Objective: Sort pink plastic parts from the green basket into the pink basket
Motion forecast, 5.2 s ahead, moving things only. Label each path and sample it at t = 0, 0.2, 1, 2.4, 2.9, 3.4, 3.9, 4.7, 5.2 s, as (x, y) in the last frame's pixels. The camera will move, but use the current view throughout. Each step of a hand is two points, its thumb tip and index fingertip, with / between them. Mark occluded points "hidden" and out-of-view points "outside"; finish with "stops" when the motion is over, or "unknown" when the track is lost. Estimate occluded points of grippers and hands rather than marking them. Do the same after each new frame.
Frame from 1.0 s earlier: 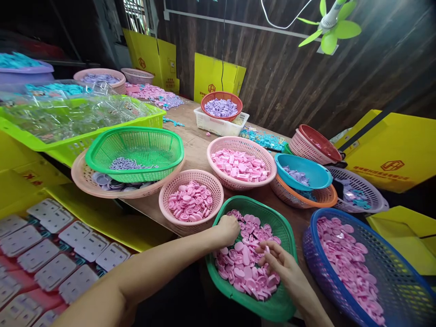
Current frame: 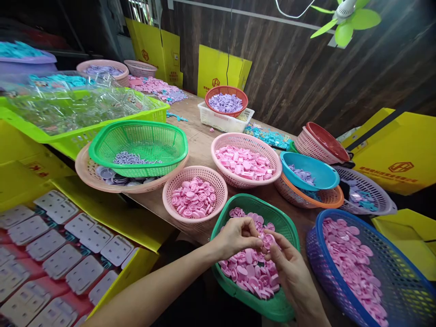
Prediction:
pink oval plastic part: hidden hidden hidden (264, 237) (261, 231) (261, 229) (261, 230) (258, 228) hidden
left hand: (264, 245)/(260, 237) (262, 242)/(263, 231) (261, 245)/(262, 236) (247, 232)/(246, 231) (260, 227)/(262, 230) (264, 231)/(266, 230) (262, 231)/(262, 227) (261, 230)/(261, 229) (221, 198)/(224, 182)
right hand: (271, 244)/(266, 232) (268, 244)/(266, 233) (258, 243)/(257, 236) (267, 236)/(261, 232) (266, 232)/(261, 224) (265, 235)/(260, 221) (264, 234)/(261, 222) (259, 231)/(257, 220) (257, 233)/(252, 234)

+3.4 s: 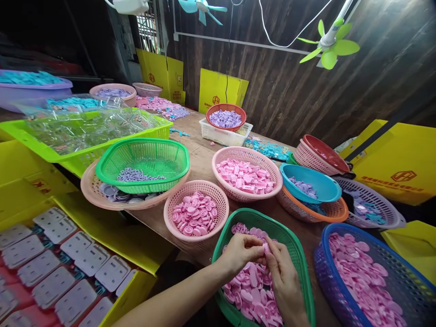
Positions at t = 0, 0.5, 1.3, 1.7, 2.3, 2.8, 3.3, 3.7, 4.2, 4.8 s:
pink oval plastic part: hidden hidden hidden hidden hidden (285, 264) (271, 254) (264, 249) (264, 248) (263, 252)
left hand: (268, 250)/(271, 248) (266, 250)/(266, 246) (266, 249)/(265, 247) (224, 214)/(227, 197) (245, 232)/(248, 223) (260, 256)/(261, 254) (273, 256)/(273, 253) (267, 258)/(276, 248) (262, 246)/(266, 237) (260, 250)/(266, 241)
right hand: (270, 254)/(264, 238) (269, 253)/(265, 240) (264, 250)/(261, 237) (262, 252)/(256, 253) (238, 252)/(229, 248) (286, 266)/(285, 269) (278, 258)/(273, 246) (266, 256)/(263, 244) (269, 256)/(267, 243) (267, 257)/(263, 244)

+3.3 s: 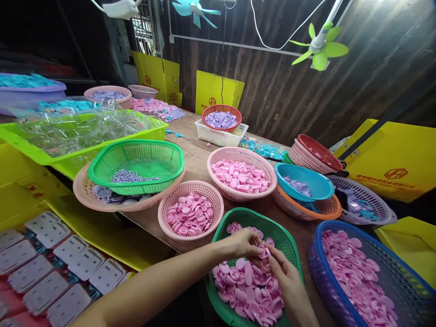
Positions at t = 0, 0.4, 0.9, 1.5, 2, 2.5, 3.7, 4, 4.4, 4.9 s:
pink oval plastic part: (264, 252) (256, 247) (256, 246) (255, 249) (253, 250) hidden hidden hidden hidden hidden
pink oval plastic part: hidden hidden hidden hidden hidden hidden (278, 250) (274, 254) (276, 254) (259, 251)
left hand: (266, 254)/(266, 251) (259, 255)/(268, 246) (253, 243)/(258, 235) (252, 248)/(258, 239) (251, 249)/(262, 247) (197, 206)/(208, 196) (252, 261)/(255, 257) (254, 263)/(257, 264) (251, 261)/(254, 265) (260, 253)/(266, 247)
right hand: (270, 256)/(266, 245) (258, 253)/(256, 242) (260, 253)/(259, 241) (258, 254)/(255, 242) (255, 257)/(254, 245) (261, 248)/(256, 246) (281, 251)/(279, 244) (276, 252)/(272, 246) (278, 256)/(275, 248) (261, 257)/(260, 247)

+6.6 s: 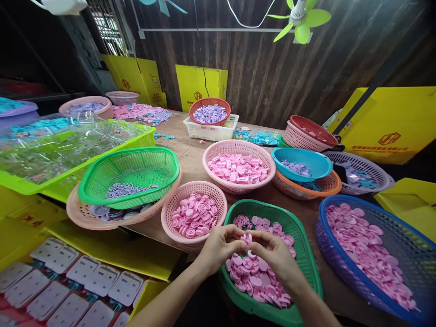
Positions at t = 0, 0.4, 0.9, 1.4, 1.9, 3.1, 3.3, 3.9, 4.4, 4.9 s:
pink oval plastic part: hidden hidden hidden hidden hidden (266, 235) (259, 235) (253, 236) hidden hidden
left hand: (246, 241)/(246, 236) (230, 220)/(240, 207) (242, 237)/(247, 235) (263, 244)/(261, 240) (263, 235)/(257, 234) (252, 233)/(251, 236) (255, 239)/(253, 233) (253, 240)/(257, 233) (214, 217)/(217, 204) unknown
right hand: (253, 242)/(246, 231) (259, 228)/(253, 222) (273, 236)/(266, 234) (270, 238)/(264, 233) (265, 229)/(259, 227) (263, 239)/(258, 232) (260, 239)/(257, 226) (253, 240)/(249, 231) (252, 232)/(245, 232) (265, 237)/(259, 230)

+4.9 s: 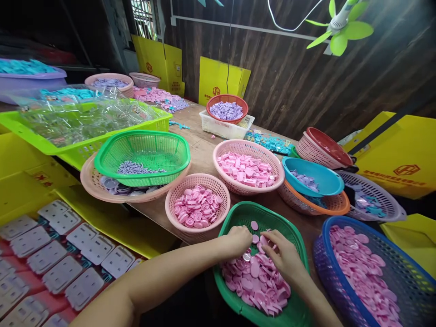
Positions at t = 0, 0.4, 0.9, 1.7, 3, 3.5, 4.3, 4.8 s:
pink oval plastic part: (262, 239) (258, 245) (263, 246) (252, 237) hidden hidden hidden hidden
pink oval plastic part: hidden hidden hidden hidden (279, 252) (265, 247) (260, 239) hidden
right hand: (265, 242)/(260, 234) (263, 257)/(257, 246) (268, 250)/(262, 237) (255, 240)/(252, 228) (280, 255)/(277, 248) (268, 249)/(265, 238) (261, 244)/(258, 237) (262, 250)/(261, 254)

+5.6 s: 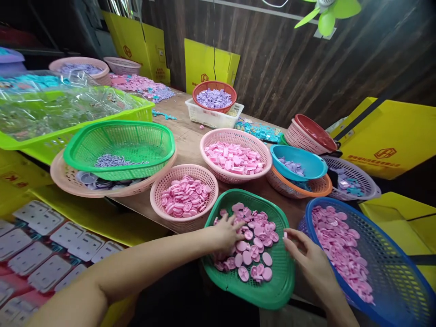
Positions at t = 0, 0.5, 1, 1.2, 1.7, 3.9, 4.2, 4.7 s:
pink oval plastic part: (285, 234) (286, 245) (280, 253) (269, 251) (256, 246) hidden hidden hidden
left hand: (235, 253)/(248, 239) (247, 227)/(250, 229) (258, 235)/(255, 233) (270, 249)/(265, 246) (251, 244)/(252, 234) (251, 234)/(258, 220) (244, 232)/(249, 231) (243, 243)/(246, 246)
right hand: (286, 240)/(284, 231) (287, 250)/(284, 239) (281, 258)/(278, 245) (272, 258)/(268, 242) (261, 249)/(260, 234) unknown

